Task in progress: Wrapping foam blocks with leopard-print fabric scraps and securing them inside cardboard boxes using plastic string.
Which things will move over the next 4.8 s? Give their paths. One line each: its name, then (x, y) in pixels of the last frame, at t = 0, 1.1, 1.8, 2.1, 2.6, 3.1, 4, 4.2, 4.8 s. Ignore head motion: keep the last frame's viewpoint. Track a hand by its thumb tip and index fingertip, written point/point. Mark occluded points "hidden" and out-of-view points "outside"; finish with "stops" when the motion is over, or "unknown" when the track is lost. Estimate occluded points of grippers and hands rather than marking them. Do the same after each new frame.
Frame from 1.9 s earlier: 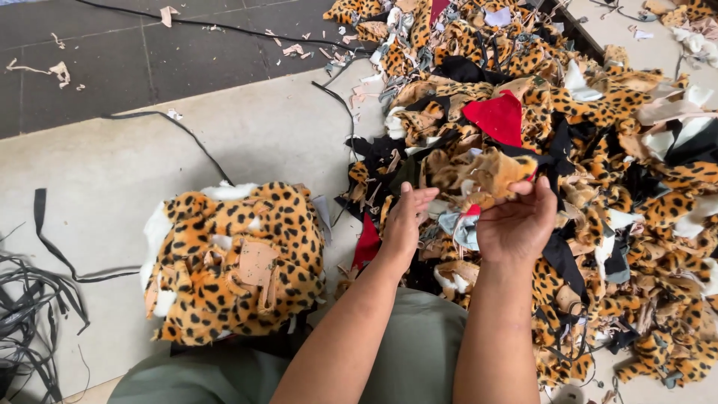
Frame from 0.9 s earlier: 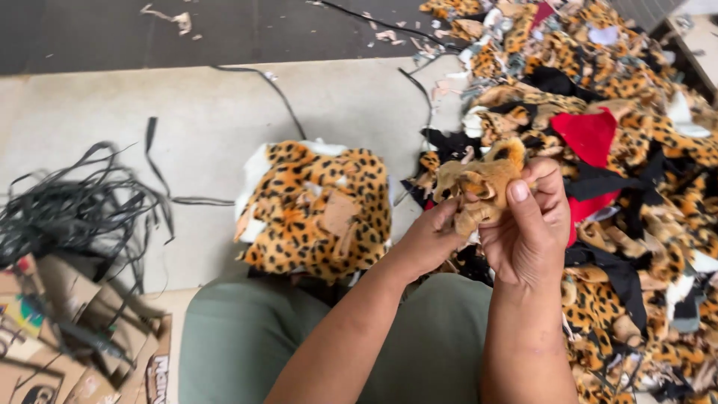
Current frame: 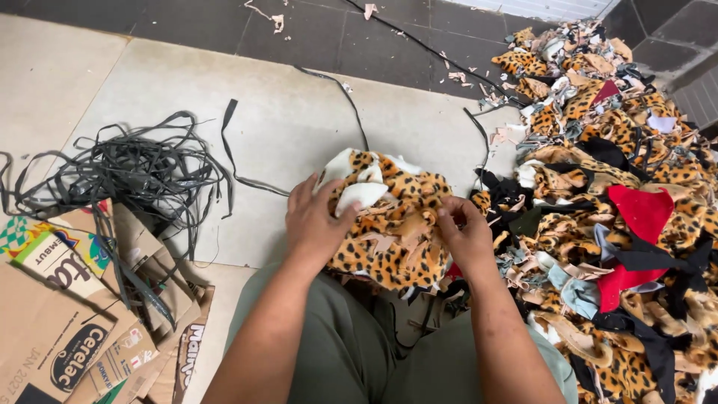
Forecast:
white fabric scrap: (361, 196) (353, 172) (345, 193) (343, 171) (337, 186) stops
leopard-print fabric bundle: (387, 224) (365, 227) (368, 226) (381, 223) (391, 223) (389, 225) (375, 228) (379, 223) (389, 220)
left hand: (357, 203)/(340, 183) (331, 169)/(325, 169) (311, 217)/(315, 203) (359, 203)/(365, 182) (373, 227)/(380, 191) (391, 223)/(386, 192) (381, 210)/(381, 189) (380, 213)/(382, 188) (135, 396)/(94, 376)
right hand: (443, 212)/(440, 207) (364, 156)/(365, 144) (381, 153)/(373, 137) (453, 196)/(436, 191) (426, 192)/(421, 193) (415, 189)/(404, 179) (389, 213)/(387, 189) (390, 214)/(388, 192) (146, 362)/(117, 359)

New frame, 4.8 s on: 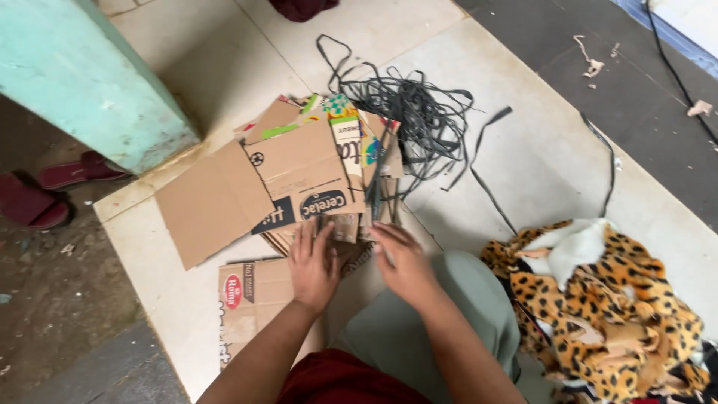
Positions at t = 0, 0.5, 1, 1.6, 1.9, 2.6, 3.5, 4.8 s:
Cerelac cardboard piece: (301, 174) (294, 178) (285, 175) (481, 215) (638, 321) (621, 309) (615, 313) (652, 324)
black plastic string: (488, 196) (488, 196) (488, 196) (488, 196) (488, 196) (488, 196) (462, 185) (453, 181)
left hand: (335, 256)/(333, 224) (284, 230)/(288, 202) (300, 236)/(296, 212) (419, 230)/(424, 211) (592, 275)/(582, 241) (660, 326)/(672, 310) (654, 330)/(662, 308) (532, 206)/(533, 206)
right hand: (378, 245)/(366, 228) (340, 209)/(346, 198) (326, 212)/(330, 209) (557, 335)/(578, 302) outside/(700, 400) (627, 348)/(648, 335) (627, 364)/(623, 363) (644, 389)/(648, 400)

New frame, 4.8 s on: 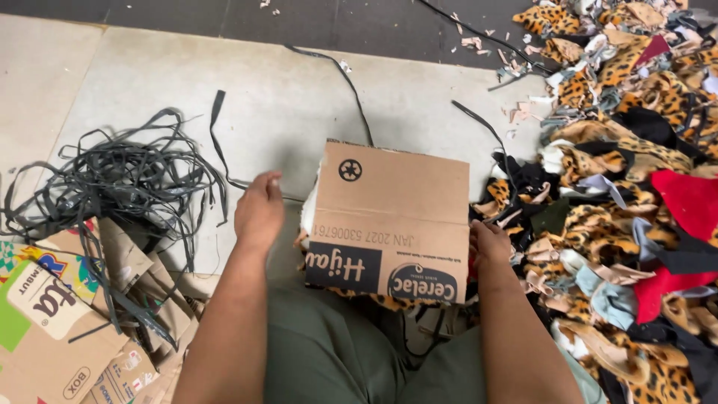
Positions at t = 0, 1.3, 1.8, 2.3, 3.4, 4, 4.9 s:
leopard-print fabric bundle: (381, 301) (381, 301) (381, 301) (381, 301) (381, 301) (372, 302) (304, 239)
Cerelac cardboard piece: (390, 221) (390, 221) (390, 221) (390, 221) (390, 221) (387, 239) (378, 242)
black plastic string: (241, 185) (408, 167) (408, 187) (404, 190) (409, 205) (387, 220) (392, 214)
left hand: (274, 183)/(280, 178) (395, 191)/(392, 202) (401, 195)/(408, 198) (402, 179)/(416, 186) (381, 208)/(369, 221) (351, 210)/(343, 232) (387, 226)/(390, 219)
right hand: (475, 221)/(484, 222) (405, 203)/(388, 179) (431, 195)/(430, 160) (405, 231)/(384, 228) (472, 198)/(470, 200) (433, 197)/(425, 200) (388, 215)/(382, 235)

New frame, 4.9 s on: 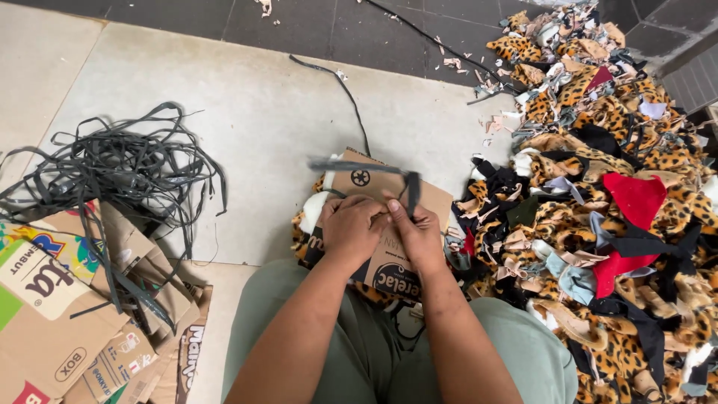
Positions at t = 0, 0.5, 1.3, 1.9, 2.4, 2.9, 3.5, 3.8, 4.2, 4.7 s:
black plastic string: (390, 204) (398, 215) (391, 224) (400, 212) (403, 218) (406, 217) (409, 225) (406, 226) (404, 224) (401, 230)
left hand: (390, 210)/(390, 206) (382, 215)/(379, 215) (371, 211)/(372, 224) (399, 224)/(397, 226) (395, 223)/(393, 234) (395, 223)/(395, 228) (400, 220)/(396, 234) (401, 222)/(394, 228) (397, 229)/(397, 226) (393, 228)/(392, 231)
right hand: (390, 201)/(384, 219) (440, 190)/(415, 184) (404, 212)/(399, 217) (394, 200)/(389, 205) (437, 204)/(410, 221) (447, 213)/(417, 202) (421, 227)/(403, 200) (405, 232)/(406, 227) (407, 227)/(410, 224) (406, 242)/(401, 236)

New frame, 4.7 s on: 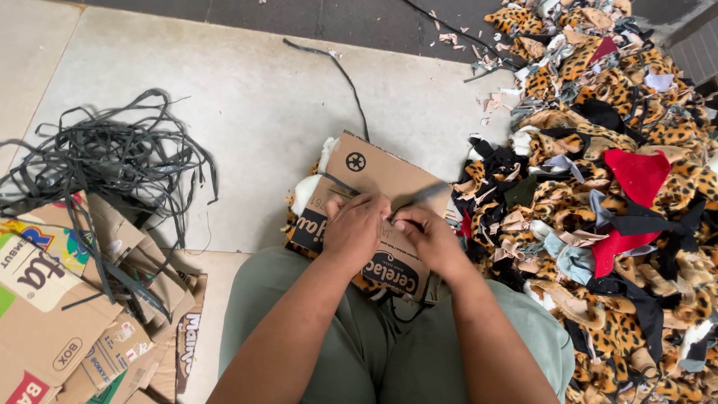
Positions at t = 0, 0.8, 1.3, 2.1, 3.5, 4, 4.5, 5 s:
leopard-print fabric bundle: (298, 204) (298, 204) (359, 281) (376, 259) (383, 264) (335, 196) stops
Cerelac cardboard piece: (376, 213) (376, 213) (379, 214) (382, 194) (409, 208) (396, 212) stops
black plastic string: (392, 213) (388, 216) (388, 166) stops
black plastic string: (349, 84) (349, 84) (349, 84) (287, 88) (593, 208) (458, 186) (438, 158) (392, 181)
left hand: (384, 212)/(383, 215) (368, 223)/(364, 221) (358, 215)/(326, 177) (352, 208)/(300, 178) (349, 173)/(328, 183) (307, 184)/(302, 188) (412, 181)/(409, 191) (416, 204)/(420, 189)
right hand: (397, 225)/(393, 220) (418, 220)/(420, 219) (412, 244)/(443, 210) (420, 279)/(413, 274) (564, 193)/(552, 192) (440, 185)/(423, 183) (428, 178)/(409, 178) (377, 197)/(374, 172)

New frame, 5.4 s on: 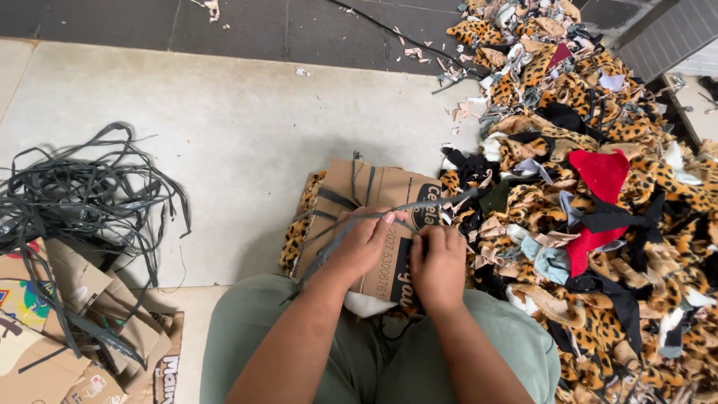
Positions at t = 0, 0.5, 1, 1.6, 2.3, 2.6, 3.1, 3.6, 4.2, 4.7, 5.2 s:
Cerelac cardboard piece: (370, 232) (370, 232) (370, 232) (370, 232) (370, 232) (373, 229) (377, 232) (383, 240) stops
black plastic string: (387, 214) (387, 206) (379, 220) (403, 227) (370, 227) (389, 204) (387, 218) (388, 232) (392, 228) (384, 225) (385, 228)
left hand: (389, 212)/(403, 217) (395, 208)/(395, 227) (385, 197)/(398, 213) (413, 228)/(421, 220) (326, 213)/(347, 231) (388, 202)/(383, 223) (379, 213)/(384, 208) (378, 220)/(378, 237) (385, 227)/(382, 236) (379, 221)/(373, 233) (377, 238)/(379, 227)
right hand: (416, 239)/(422, 238) (408, 219)/(416, 206) (384, 254)/(383, 251) (406, 219)/(395, 220) (433, 208)/(417, 215) (373, 229)/(370, 235) (395, 211)/(381, 228) (416, 211)/(397, 234) (409, 206)/(378, 190) (383, 242)/(380, 217) (385, 230)/(392, 220)

